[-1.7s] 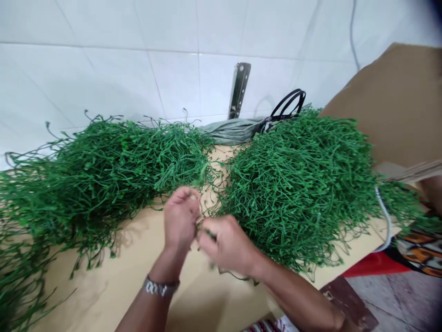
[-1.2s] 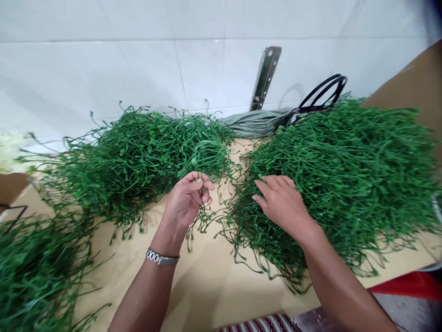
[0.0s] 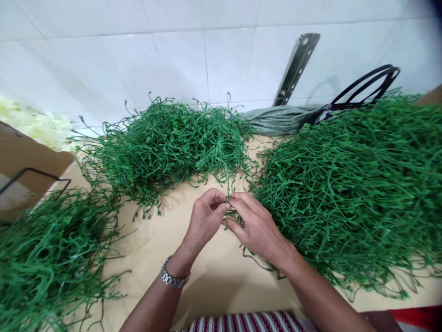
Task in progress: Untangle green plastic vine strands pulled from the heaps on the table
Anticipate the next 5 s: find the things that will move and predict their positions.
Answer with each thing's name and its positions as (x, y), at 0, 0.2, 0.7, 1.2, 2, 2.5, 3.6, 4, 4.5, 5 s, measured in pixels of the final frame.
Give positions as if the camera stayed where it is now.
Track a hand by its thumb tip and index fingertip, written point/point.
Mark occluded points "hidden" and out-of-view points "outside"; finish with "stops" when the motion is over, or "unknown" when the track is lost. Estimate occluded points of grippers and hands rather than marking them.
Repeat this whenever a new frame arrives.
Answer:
green plastic vine strand: (227, 197) (223, 201) (226, 209) (227, 214) (223, 226) (219, 210) (223, 212) (217, 209) (216, 193) (220, 198)
small dark green snips: hidden hidden (239, 216) (237, 218) (235, 214) (233, 212) (234, 213) (230, 214) (245, 190) (234, 202)
left hand: (228, 206)/(227, 205) (224, 205)/(222, 204) (221, 214)/(225, 219) (228, 217)/(228, 220) (227, 226)/(225, 229) (223, 209)/(221, 208) (229, 213)/(227, 214) (226, 205)/(217, 210) (224, 186)/(217, 191) (228, 191)/(221, 193)
right hand: (226, 217)/(225, 205) (236, 213)/(229, 203) (228, 214)/(224, 213) (231, 215)/(230, 217) (227, 224)/(234, 241) (222, 215)/(223, 217) (225, 215)/(230, 218) (222, 213)/(229, 222) (233, 192)/(234, 198) (223, 205)/(226, 210)

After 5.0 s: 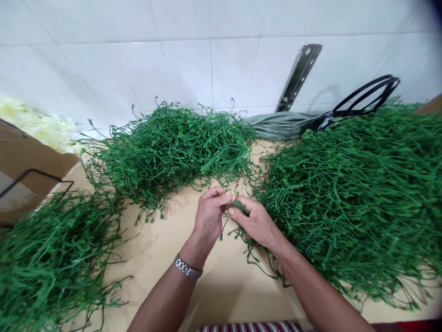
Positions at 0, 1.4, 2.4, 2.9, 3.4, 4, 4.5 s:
green plastic vine strand: (227, 203) (222, 176) hidden hidden hidden hidden hidden
small dark green snips: (240, 207) (228, 247) hidden hidden hidden hidden hidden
left hand: (235, 196)/(227, 198) (233, 186)/(225, 191) unknown
right hand: (229, 210)/(232, 215) (233, 241)/(226, 245) (284, 195)/(283, 178) (203, 244)/(201, 224) (224, 229)/(221, 220) (234, 213)/(223, 209) (234, 147)/(229, 142)

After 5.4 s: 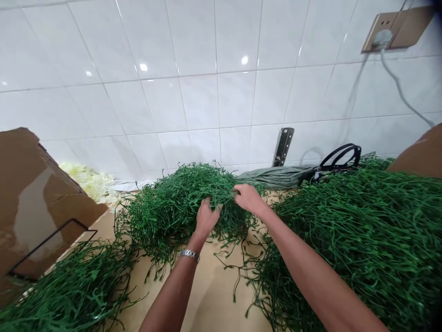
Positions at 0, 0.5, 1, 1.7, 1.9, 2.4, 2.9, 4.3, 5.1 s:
tangled green plastic vine strands: hidden hidden (216, 234) (218, 286) (220, 289) (229, 295) (233, 290) (232, 307) (236, 305)
small dark green snips: hidden (236, 212) (231, 211) (240, 240) (243, 251) (252, 282) (279, 299) (248, 309) (253, 295)
left hand: (220, 205)/(214, 199) (194, 227)/(179, 208) (208, 236)/(214, 234) (200, 303)/(208, 288) (197, 312)/(204, 301) (191, 325)/(198, 298) (202, 301)/(209, 273) (228, 296)/(223, 301) (224, 289)/(218, 297)
right hand: (236, 193)/(235, 198) (237, 218)/(234, 221) (223, 215)/(224, 209) (228, 245)/(225, 241) (237, 289)/(226, 280) (260, 289)/(238, 284) (274, 302)/(251, 284) (235, 304)/(235, 314) (240, 288)/(245, 305)

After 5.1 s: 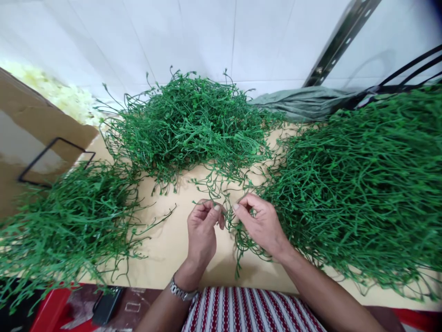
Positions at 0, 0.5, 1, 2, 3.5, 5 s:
tangled green plastic vine strands: (231, 217) (230, 218) (233, 220) (237, 220) (249, 212) (241, 202)
small dark green snips: (250, 211) (259, 210) (248, 220) hidden hidden (257, 201)
left hand: (221, 206)/(215, 211) (223, 211)/(218, 210) (235, 218)/(230, 215) (235, 227)/(225, 240) (250, 220)/(234, 226) (253, 197)/(249, 194)
right hand: (237, 205)/(241, 217) (248, 205)/(239, 202) (240, 220)/(227, 210) (249, 223)/(249, 233) (252, 221)/(261, 232) (249, 203)/(249, 193)

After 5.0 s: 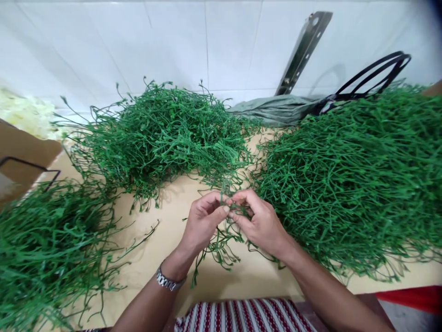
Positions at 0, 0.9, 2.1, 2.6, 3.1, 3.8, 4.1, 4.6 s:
tangled green plastic vine strands: (225, 214) (228, 217) (232, 233) (234, 239) (236, 239) (231, 218) (235, 228) (232, 229)
small dark green snips: (241, 210) (244, 217) hidden hidden hidden (248, 220) hidden hidden
left hand: (235, 208)/(232, 205) (234, 214)/(229, 215) (243, 245)/(214, 244) (245, 251)/(222, 253) (243, 250)/(226, 254) (243, 221)/(230, 232) (242, 232)/(227, 242) (237, 236)/(225, 244)
right hand: (234, 213)/(232, 203) (234, 217)/(230, 217) (235, 236)/(240, 244) (239, 242)/(245, 250) (257, 240)/(261, 250) (238, 223)/(234, 218) (246, 233)/(245, 244) (255, 247)/(256, 256)

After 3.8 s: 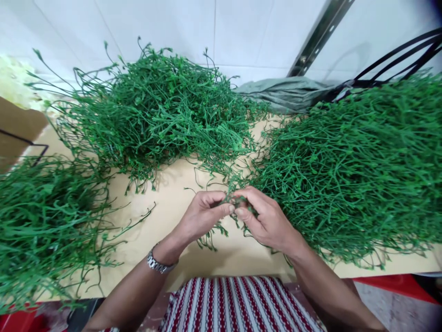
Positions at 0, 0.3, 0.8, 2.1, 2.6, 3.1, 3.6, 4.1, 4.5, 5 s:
tangled green plastic vine strands: (230, 205) (233, 214) (231, 215) (214, 202) (221, 196) (223, 195) (221, 202) (223, 205) (226, 208) (226, 204)
small dark green snips: (247, 207) hidden hidden (260, 203) (239, 197) (241, 200) (241, 207) (254, 200) (248, 205) (244, 206)
left hand: (243, 208)/(228, 218) (240, 219)/(224, 228) (236, 222)/(222, 229) (224, 184)/(221, 191) (231, 189)/(231, 193) (233, 183)/(231, 190) (225, 182)/(224, 193) (231, 211)/(228, 221) (232, 209)/(229, 212) (232, 199)/(225, 199)
right hand: (237, 210)/(233, 204) (244, 219)/(241, 230) (255, 234)/(254, 242) (244, 202)/(239, 203) (231, 196)/(226, 196) (232, 197)/(228, 201) (233, 208)/(236, 218) (241, 199)/(235, 190) (239, 202)/(234, 204) (239, 212)/(233, 211)

